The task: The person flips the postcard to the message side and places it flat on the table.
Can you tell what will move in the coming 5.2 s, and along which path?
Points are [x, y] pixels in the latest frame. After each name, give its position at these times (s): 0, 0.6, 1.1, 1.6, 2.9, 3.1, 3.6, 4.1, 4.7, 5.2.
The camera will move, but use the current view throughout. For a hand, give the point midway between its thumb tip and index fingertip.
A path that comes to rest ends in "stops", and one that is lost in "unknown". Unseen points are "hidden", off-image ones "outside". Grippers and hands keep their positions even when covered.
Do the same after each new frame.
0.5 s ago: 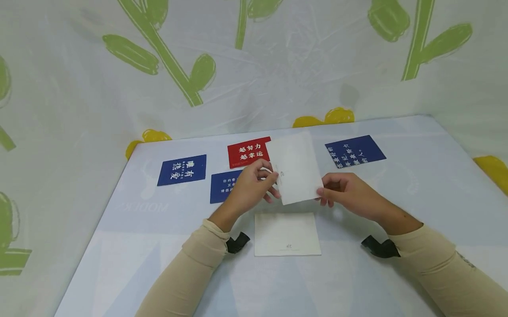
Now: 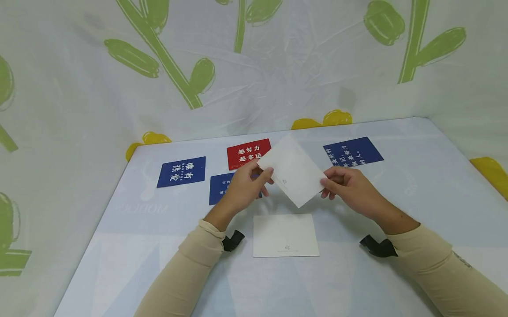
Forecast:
white-backed postcard: [293, 171] [295, 180] [293, 184] [293, 190] [291, 195] stops
left hand: [272, 170] [265, 181] [264, 190] [264, 200] [263, 205] stops
right hand: [319, 184] [320, 171] [316, 172] [314, 179] [311, 186] [309, 188] [309, 191] stops

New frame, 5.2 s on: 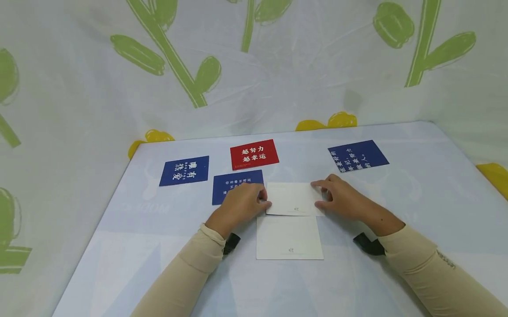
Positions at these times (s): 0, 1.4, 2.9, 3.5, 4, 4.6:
left hand: [267, 205] [249, 189] stops

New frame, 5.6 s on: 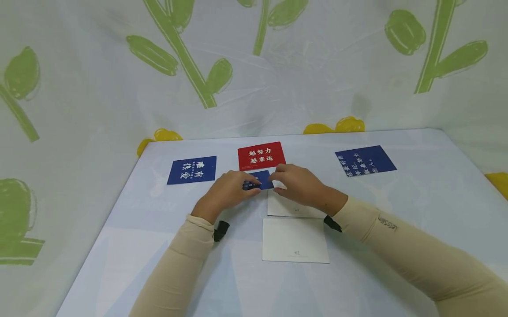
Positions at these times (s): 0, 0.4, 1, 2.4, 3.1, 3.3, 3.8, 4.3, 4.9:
blue postcard with small white text: [250, 182] [250, 182] [245, 181] [255, 173] [281, 181] [283, 185] [289, 200] [292, 193] [295, 185]
left hand: [258, 191] [257, 192] [229, 193] [229, 174] [250, 183] [254, 177] [263, 181] [267, 183] [277, 190]
right hand: [271, 190] [270, 190] [270, 187] [283, 169] [314, 184] [314, 191] [309, 205] stops

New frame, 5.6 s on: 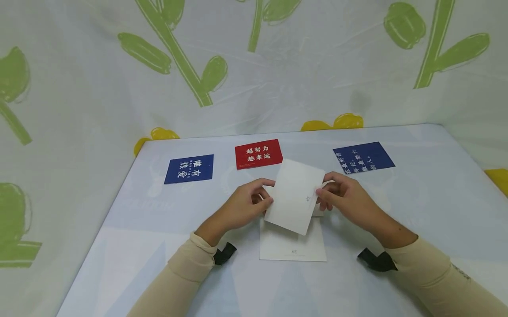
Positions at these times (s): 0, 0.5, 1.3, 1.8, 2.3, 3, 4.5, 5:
blue postcard with small white text: [294, 196] [293, 201] [284, 204] [274, 202] [258, 198] [230, 201] stops
left hand: [273, 194] [273, 195] [270, 191] [263, 188] [248, 181] [226, 185] stops
right hand: [316, 191] [317, 191] [311, 207] [310, 207] [317, 205] [315, 209] stops

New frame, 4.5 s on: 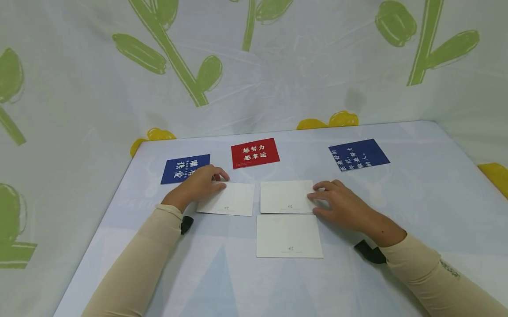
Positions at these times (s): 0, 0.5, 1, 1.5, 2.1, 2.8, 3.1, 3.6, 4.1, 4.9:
left hand: [226, 184] [225, 184] [226, 185] [224, 182] [210, 171] [197, 170] [196, 170] [196, 172] [198, 176] [198, 170]
right hand: [310, 205] [310, 206] [311, 206] [310, 205] [310, 204] [304, 198] [285, 193] [267, 193] [265, 194] [264, 189]

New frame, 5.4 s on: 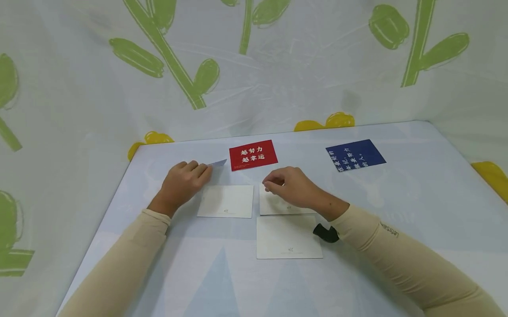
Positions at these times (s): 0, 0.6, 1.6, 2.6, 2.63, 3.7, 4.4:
blue postcard with four large characters: [205, 167] [241, 174] [271, 184] [285, 192] [285, 192] [285, 193] [282, 196]
left hand: [207, 169] [240, 181] [274, 189] [279, 192] [279, 192] [273, 187] [266, 185]
right hand: [262, 186] [270, 183] [291, 186] [307, 194] [307, 194] [305, 193] [305, 190]

